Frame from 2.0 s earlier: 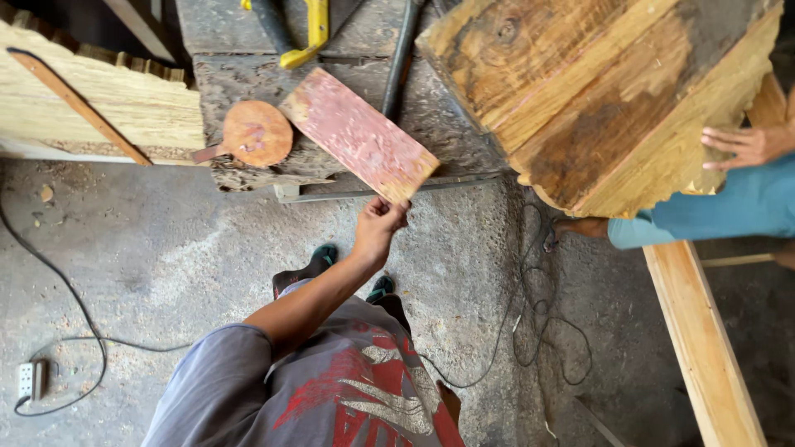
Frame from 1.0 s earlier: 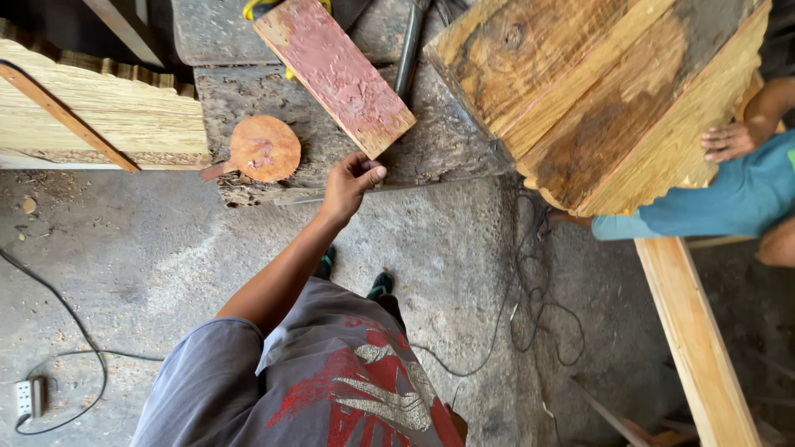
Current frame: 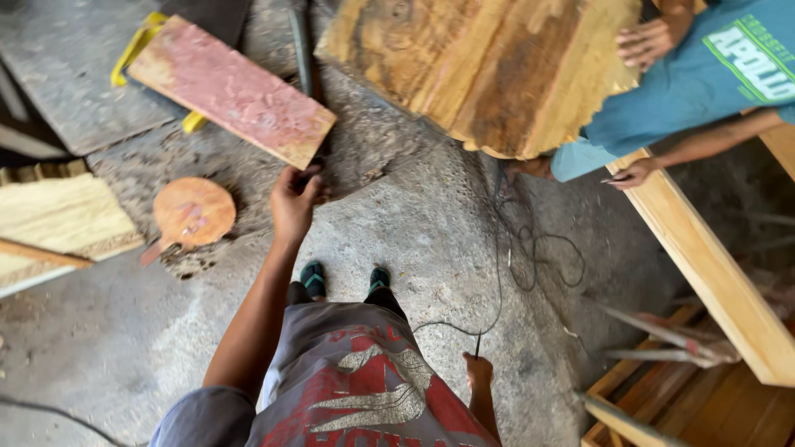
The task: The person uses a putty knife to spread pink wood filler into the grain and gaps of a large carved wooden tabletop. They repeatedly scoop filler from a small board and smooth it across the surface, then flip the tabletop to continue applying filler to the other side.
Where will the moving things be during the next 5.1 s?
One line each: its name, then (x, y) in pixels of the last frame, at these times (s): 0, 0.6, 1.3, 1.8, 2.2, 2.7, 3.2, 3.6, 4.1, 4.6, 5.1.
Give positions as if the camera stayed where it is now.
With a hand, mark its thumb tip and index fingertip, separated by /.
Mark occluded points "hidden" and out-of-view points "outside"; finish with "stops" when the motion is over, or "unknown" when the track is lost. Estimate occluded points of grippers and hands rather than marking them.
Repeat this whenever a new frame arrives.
small board with pink filler: (231, 92) (255, 94) (285, 86) stops
putty knife: (477, 346) (463, 307) (418, 179) (702, 283) (463, 195) (389, 145) (390, 154) (396, 165) (351, 179) (336, 183) (633, 47)
large carved wooden tabletop: (491, 50) (491, 50) (491, 50) (491, 50) (491, 50) (491, 50) (583, 48) (731, 20) outside outside outside
left hand: (316, 178)/(313, 169) (324, 180)/(323, 172) (290, 221)/(290, 209) (322, 194)/(322, 180) (436, 230)/(439, 231) (393, 180)/(399, 185) (400, 184)/(403, 179) (410, 185)/(410, 181) (366, 191)/(368, 190) (359, 201)/(360, 190) outside
right hand: (456, 335)/(459, 347) (451, 305)/(448, 310) (414, 185)/(417, 176) (685, 280)/(678, 268) (457, 209)/(445, 186) (559, 176)/(538, 173) (553, 172)/(546, 175) (649, 139)/(651, 140) outside outside (601, 51)/(581, 41)

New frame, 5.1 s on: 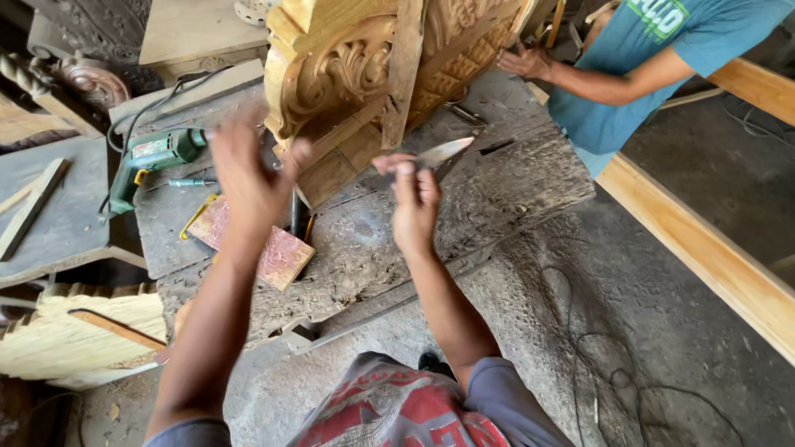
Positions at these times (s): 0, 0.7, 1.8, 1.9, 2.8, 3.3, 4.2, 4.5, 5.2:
small board with pink filler: (255, 243) (255, 243) (255, 243) (255, 243) (255, 243) (255, 243) (295, 176) (380, 148) (391, 154)
putty knife: (435, 156) (465, 263) (534, 327) (534, 321) (494, 289) (431, 256) (506, 276) (549, 295) (555, 262)
large carved wooden tabletop: (391, 75) (410, 83) (446, 183) (461, 189) stops
left hand: (303, 152)/(262, 122) (371, 84)/(344, 76) (355, 238)/(362, 257) (358, 245)/(348, 272) (324, 291)/(326, 289) (250, 284)/(255, 277) (286, 226)/(292, 227) (353, 154)/(358, 159) (323, 337)/(317, 331)
right hand: (400, 169)/(386, 166) (458, 267)/(448, 268) (515, 337)/(510, 335) (518, 335)/(513, 334) (484, 304)/(489, 300) (438, 276)/(440, 257) (505, 294)/(512, 279) (551, 319)/(559, 305) (565, 275)/(566, 265)

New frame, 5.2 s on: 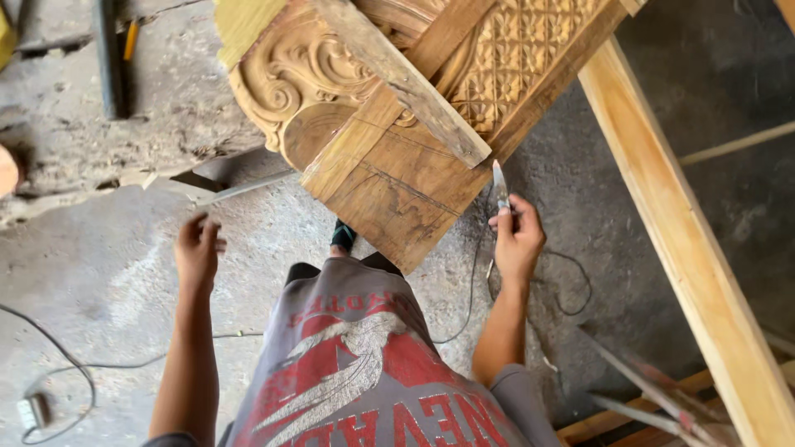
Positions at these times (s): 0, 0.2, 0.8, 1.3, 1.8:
putty knife: (501, 190) (485, 137) (403, 6) outside outside
left hand: (215, 218)/(209, 209) (223, 290)/(218, 286) (250, 374)/(239, 372) (430, 211)/(398, 189) (434, 270)/(405, 270)
right hand: (505, 207)/(511, 196) (501, 152)/(500, 137) (424, 16)/(417, 0) outside outside

